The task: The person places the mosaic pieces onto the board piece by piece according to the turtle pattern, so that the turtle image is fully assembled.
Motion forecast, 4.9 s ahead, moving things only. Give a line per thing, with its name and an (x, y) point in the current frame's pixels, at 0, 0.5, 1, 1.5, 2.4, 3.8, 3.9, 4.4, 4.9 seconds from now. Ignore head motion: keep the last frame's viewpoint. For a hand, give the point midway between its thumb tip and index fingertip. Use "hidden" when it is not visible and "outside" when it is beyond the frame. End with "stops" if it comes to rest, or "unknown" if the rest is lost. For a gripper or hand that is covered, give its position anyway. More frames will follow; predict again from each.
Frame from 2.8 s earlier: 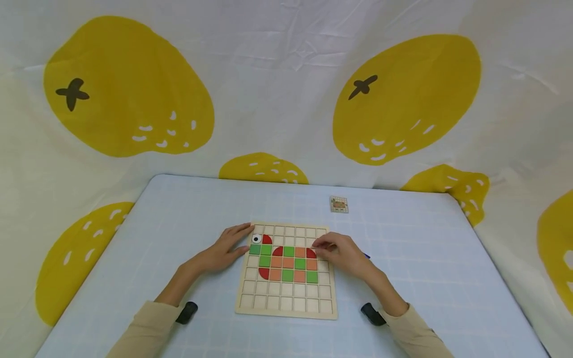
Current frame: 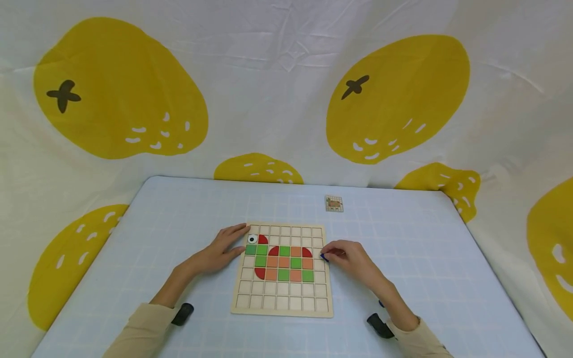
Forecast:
blue semicircle mosaic piece: (381, 303) (381, 303) (381, 303) (381, 303) (381, 303) (369, 289) (366, 287) (345, 279) (323, 274)
right hand: (324, 258) (316, 263) (318, 264) (335, 265) (373, 290) (367, 290) (363, 288) (344, 281) (322, 278)

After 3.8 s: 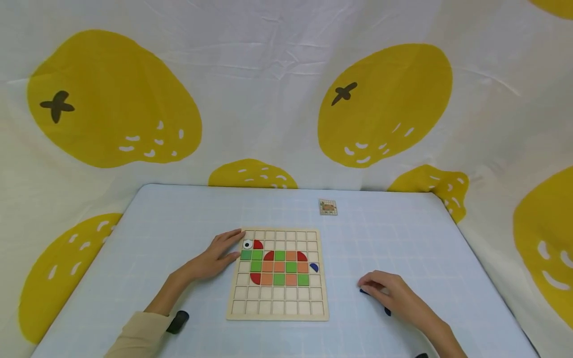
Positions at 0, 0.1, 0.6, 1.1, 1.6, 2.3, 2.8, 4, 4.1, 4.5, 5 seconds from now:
blue semicircle mosaic piece: (364, 290) (360, 289) (339, 281) (318, 276) (299, 281) (288, 292) (290, 295) stops
right hand: (361, 291) (358, 289) (338, 283) (317, 281) (298, 286) (286, 296) (287, 299) (320, 288) (325, 287) (346, 291) (370, 304)

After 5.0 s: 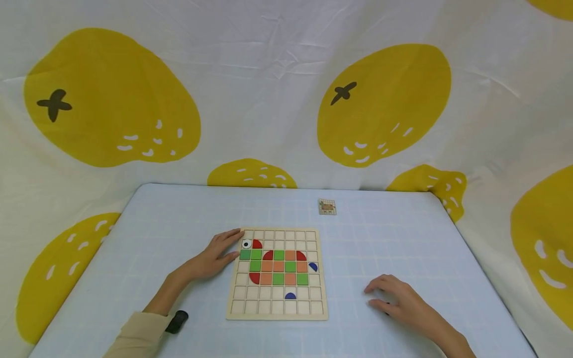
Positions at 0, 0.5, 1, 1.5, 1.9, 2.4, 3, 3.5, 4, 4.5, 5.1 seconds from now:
blue semicircle mosaic piece: (386, 308) (386, 308) (392, 315) (391, 315) (380, 304) (369, 295) (348, 280) (328, 274) (304, 272) (283, 278) (265, 289)
right hand: (369, 303) (383, 315) (383, 309) (391, 321) (382, 310) (370, 297) (347, 283) (327, 278) (304, 278) (281, 283) (263, 294)

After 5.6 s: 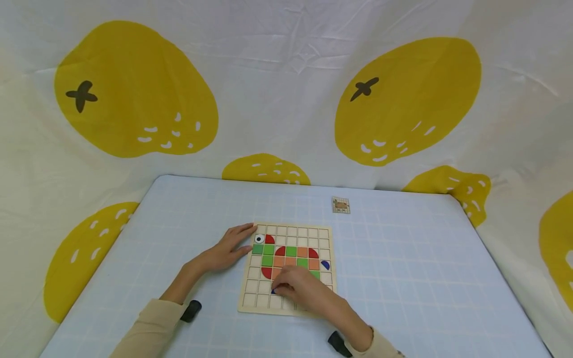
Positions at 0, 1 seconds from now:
right hand: (271, 295) (279, 286)

